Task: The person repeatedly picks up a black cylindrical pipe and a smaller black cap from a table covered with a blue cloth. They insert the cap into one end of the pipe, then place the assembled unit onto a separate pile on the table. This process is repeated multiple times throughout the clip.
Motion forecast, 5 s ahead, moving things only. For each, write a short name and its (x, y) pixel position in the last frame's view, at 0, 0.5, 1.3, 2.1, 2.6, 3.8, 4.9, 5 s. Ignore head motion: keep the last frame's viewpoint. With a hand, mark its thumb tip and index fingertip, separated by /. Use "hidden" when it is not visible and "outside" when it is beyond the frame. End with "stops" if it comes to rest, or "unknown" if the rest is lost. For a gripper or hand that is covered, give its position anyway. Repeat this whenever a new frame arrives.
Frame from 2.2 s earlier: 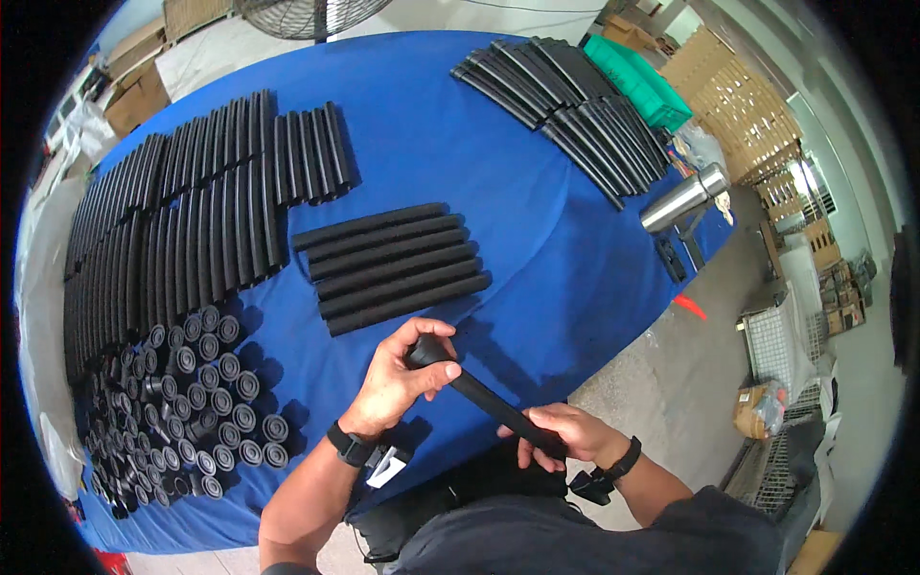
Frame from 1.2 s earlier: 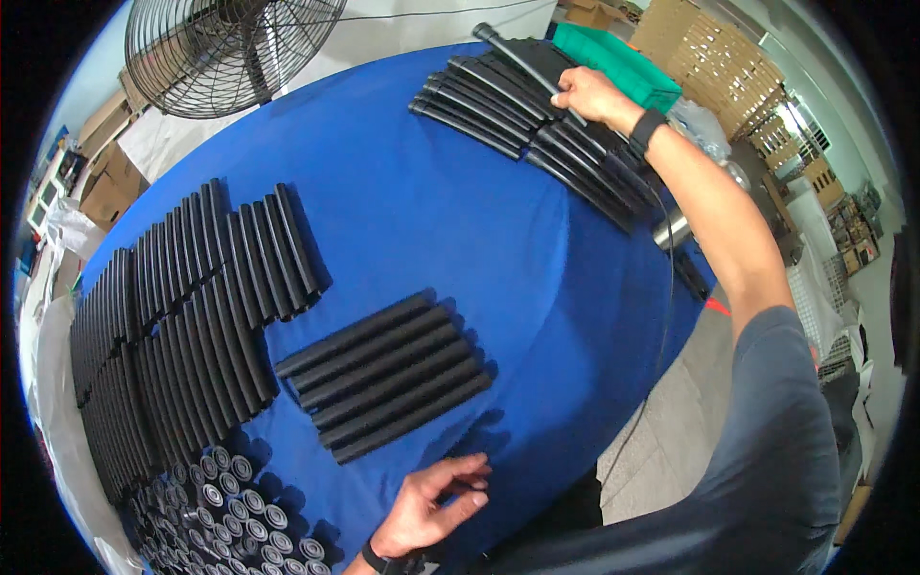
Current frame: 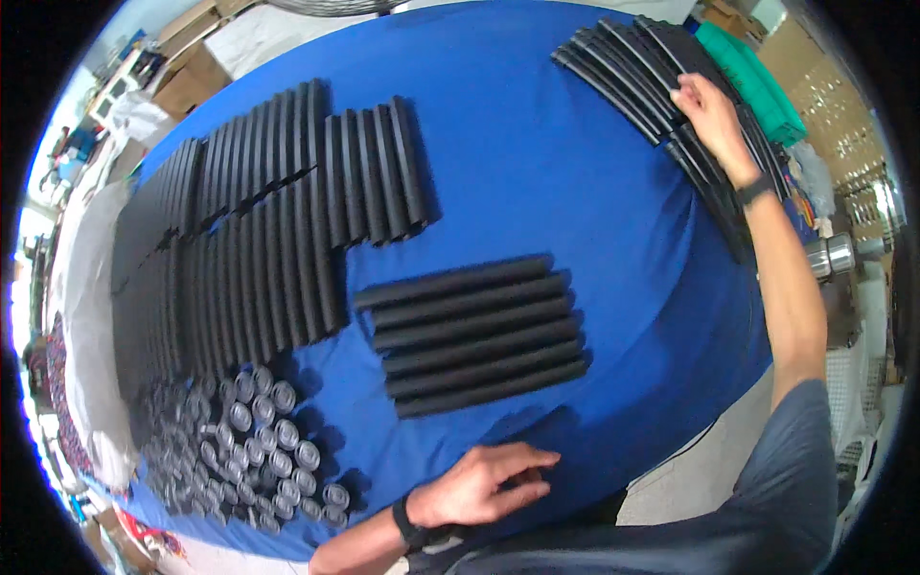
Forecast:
black pipe: (493, 391) (493, 391) (488, 412) (491, 410) (507, 419) (578, 493) (594, 469) (581, 483)
black round cap: (335, 515) (335, 515) (335, 515) (364, 532) (386, 544) (504, 509) hidden hidden
left hand: (543, 490)/(555, 459) (546, 496)/(544, 481) (359, 508)/(315, 486) (343, 474)/(311, 452) (400, 530)/(382, 514) (542, 513)/(583, 477) (565, 498)/(598, 458) (561, 495)/(592, 454)
right hand: (676, 96)/(682, 82) (564, 412)/(558, 370) (552, 416)/(545, 394) (552, 414)/(546, 392) (566, 429)/(568, 408) (587, 490)/(595, 452) (638, 430)/(618, 439) (622, 462)/(616, 462)

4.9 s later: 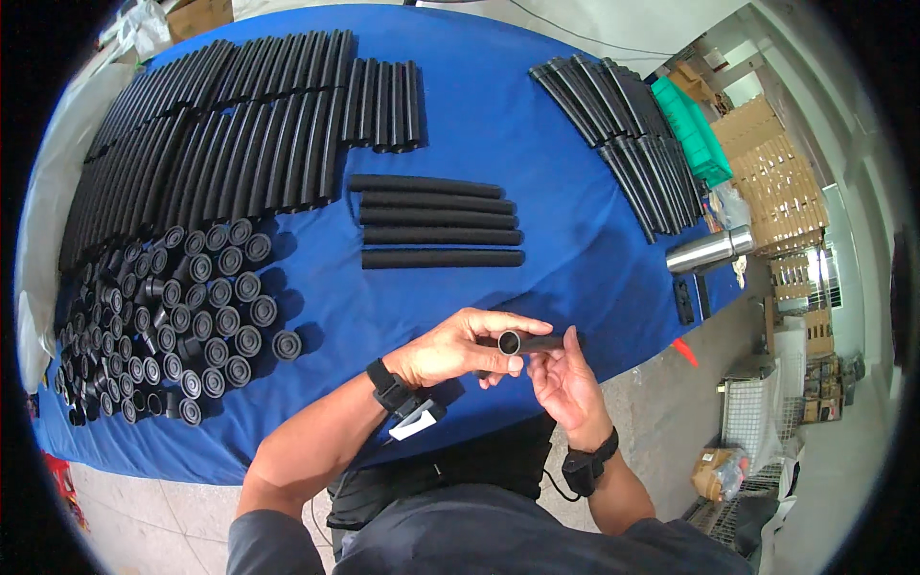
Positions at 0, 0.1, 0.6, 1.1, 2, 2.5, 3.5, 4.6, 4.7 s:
black pipe: (540, 344) (537, 335) (539, 353) (534, 351) (551, 342) (552, 331) (558, 328) (468, 372) (468, 373)
black round cap: hidden hidden (471, 373) (471, 370) (478, 354) (491, 321) (498, 319) (433, 297) (432, 297)
left hand: (520, 364)/(544, 330) (516, 359)/(538, 325) (505, 365)/(544, 329) (505, 360)/(543, 327) (503, 330)/(535, 299) (475, 281)/(502, 303) (485, 288)/(517, 287) (405, 241)/(446, 283) (398, 239)/(442, 281)
right hand: (570, 332)/(552, 343) (561, 351)/(554, 358) (543, 376)/(546, 343) (544, 374)/(540, 352) (550, 374)/(538, 358) (556, 343)/(536, 345) (564, 338)/(542, 339) (489, 405)/(458, 400) (488, 405)/(458, 400)

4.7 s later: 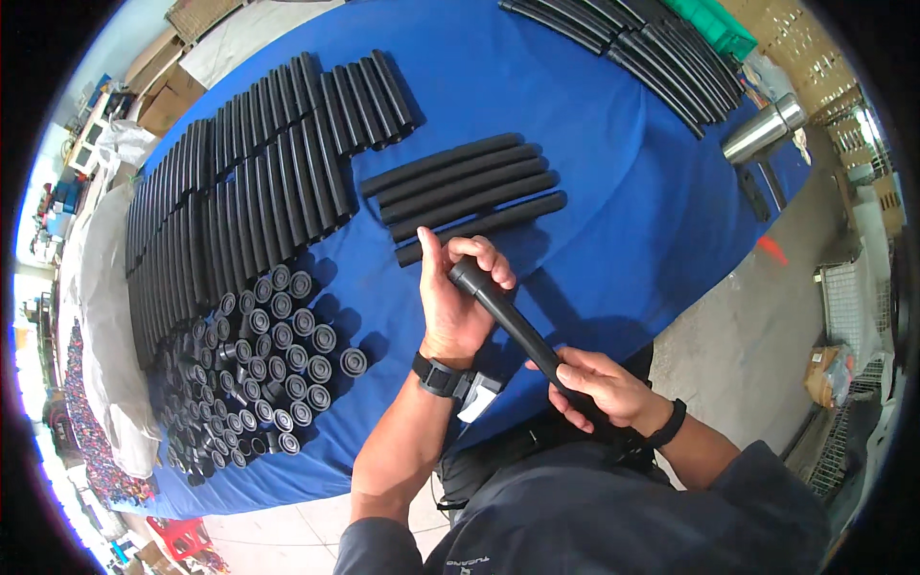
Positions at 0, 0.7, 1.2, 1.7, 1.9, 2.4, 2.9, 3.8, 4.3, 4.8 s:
black pipe: (529, 341) (524, 331) (537, 339) (545, 333) (545, 329) (561, 335) (556, 337) (555, 357) stops
black round cap: (469, 276) (462, 278) (474, 290) (486, 285) (486, 284) (502, 288) (496, 286) (475, 306) (466, 301) (467, 304)
left hand: (418, 231)/(473, 258) (427, 238)/(470, 272) (407, 250)/(487, 273) (519, 272)/(513, 296) (518, 269)/(514, 294) (541, 293)/(524, 296) (532, 287)/(517, 297) (514, 303)/(503, 309) (504, 294)/(490, 305) (503, 297)/(492, 298)
right hand: (560, 367)/(531, 367) (552, 370)/(548, 356) (561, 373)/(559, 360) (576, 366)/(569, 347) (578, 361)/(569, 342) (591, 357)/(584, 355) (583, 364)/(577, 361) (608, 384)/(578, 402) (593, 387)/(568, 402) (594, 389)/(571, 400)

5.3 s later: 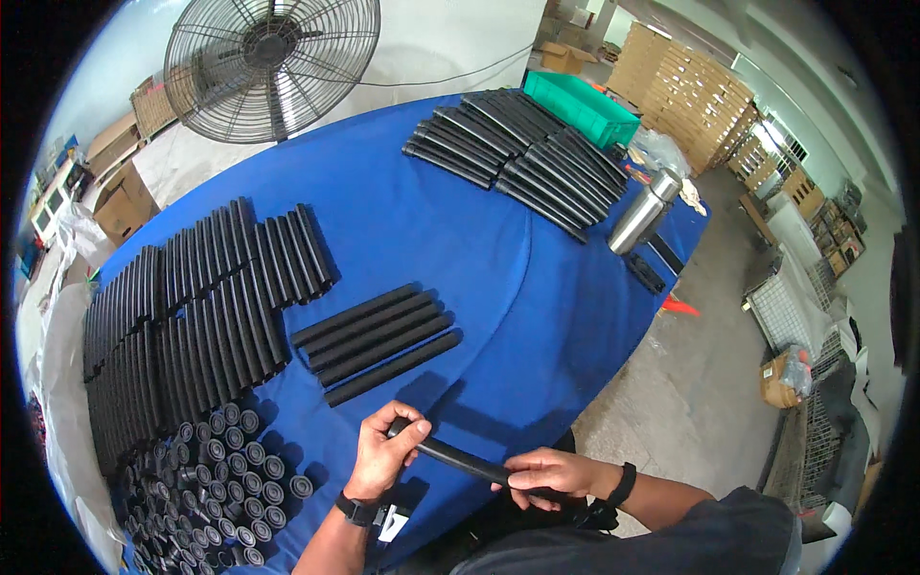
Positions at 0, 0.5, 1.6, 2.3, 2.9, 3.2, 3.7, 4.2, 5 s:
black pipe: (469, 463) (468, 460) (452, 464) (461, 459) (478, 458) (475, 456) (475, 457) (477, 443) (479, 115)
black round cap: (398, 428) (401, 430) (378, 433) (388, 436) (405, 432) (402, 434) (401, 436) (406, 430) (448, 99)
left hand: (428, 424)/(420, 426) (431, 427)/(424, 423) (435, 418)/(428, 412) (446, 427)/(434, 420) (439, 440)/(429, 432) (436, 442)/(425, 434) stops
right hand: (514, 480)/(495, 486) (513, 464)/(497, 475) (522, 456)/(503, 466) (525, 456)/(521, 455) (532, 463)/(519, 478) (531, 459)/(521, 477) (531, 463)/(522, 475) (533, 448)/(527, 452) (503, 135)/(514, 129)

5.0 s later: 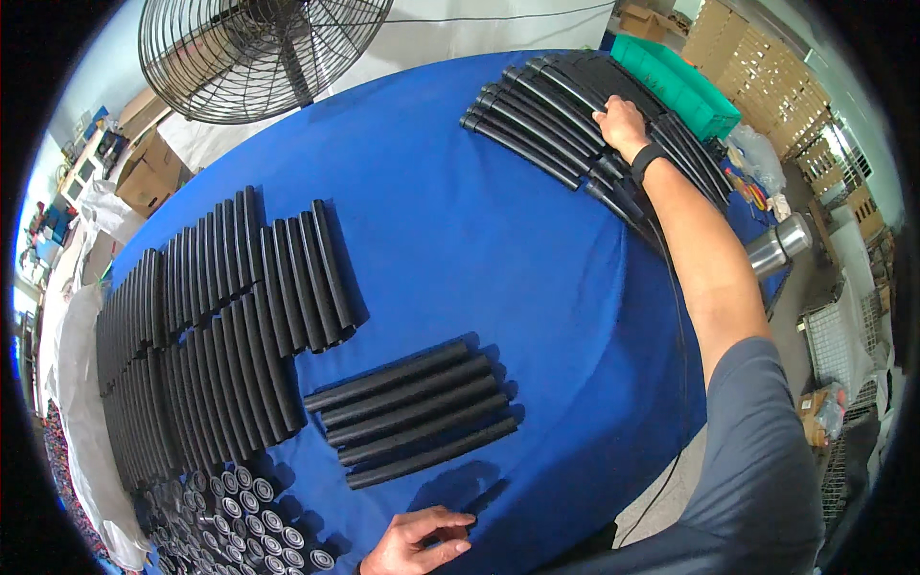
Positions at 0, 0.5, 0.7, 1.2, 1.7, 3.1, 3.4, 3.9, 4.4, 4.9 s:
black round cap: (536, 65) (543, 63) (561, 79) (561, 79) hidden hidden hidden hidden hidden hidden
black pipe: (434, 456) (434, 456) (434, 456) (434, 456) (436, 481) (524, 533) (527, 538) (522, 547) (592, 494) (535, 522)
black round cap: (322, 559) (322, 559) (322, 559) (322, 559) (322, 559) (445, 556) (446, 556) (446, 562) (466, 548) (456, 553)
left hand: (468, 544)/(472, 520) (464, 540)/(467, 520) (461, 532)/(463, 509) (470, 509)/(466, 516) (400, 564)/(401, 550) (477, 566)/(515, 522) (477, 563)/(515, 523) (471, 565)/(511, 530) (501, 541)/(521, 522) (496, 558)/(524, 516)
right hand: (592, 112)/(607, 105) (594, 118)/(602, 108) (591, 108)/(603, 89) (501, 440)/(479, 405) (487, 473)/(476, 456) (543, 526)/(553, 492) (551, 532)/(551, 504) (540, 539)/(539, 512) (610, 478)/(613, 468) (559, 513)/(578, 493)

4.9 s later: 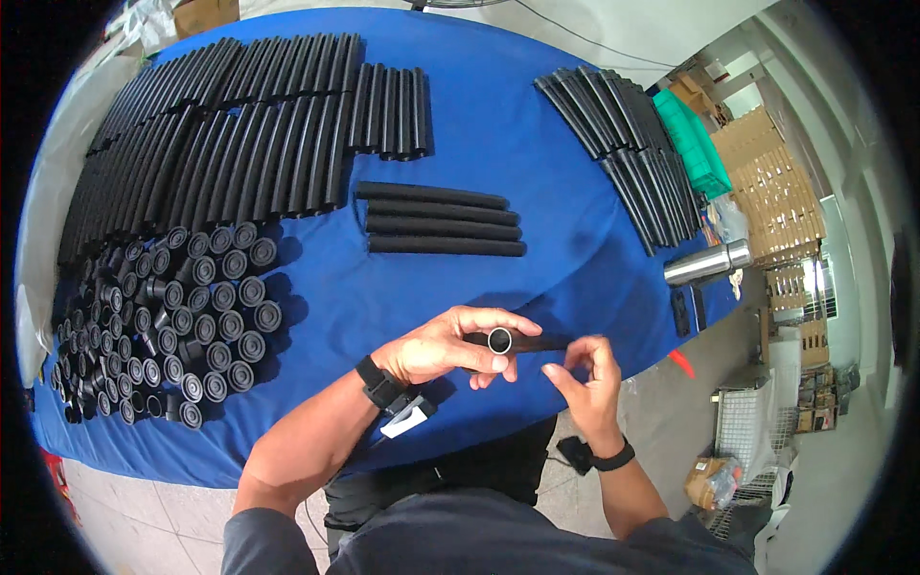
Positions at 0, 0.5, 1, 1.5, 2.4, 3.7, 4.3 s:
black pipe: (538, 342) (523, 353) (531, 362) (528, 351) (539, 343) (535, 340) (492, 371)
black round cap: (474, 342) (462, 355) (464, 350) (464, 351) (478, 315) (480, 318) (441, 293)
left hand: (504, 363)/(531, 331) (496, 354)/(530, 328) (490, 366)/(528, 338) (490, 365)/(531, 334) (468, 281)/(489, 289) (468, 283)/(494, 296) (434, 249)/(452, 279)
right hand: (541, 364)/(559, 350) (533, 389)/(535, 359) (537, 375)/(539, 350) (536, 368)/(540, 341) (557, 362)/(532, 364) (552, 359)/(531, 361) (520, 402)/(490, 395)

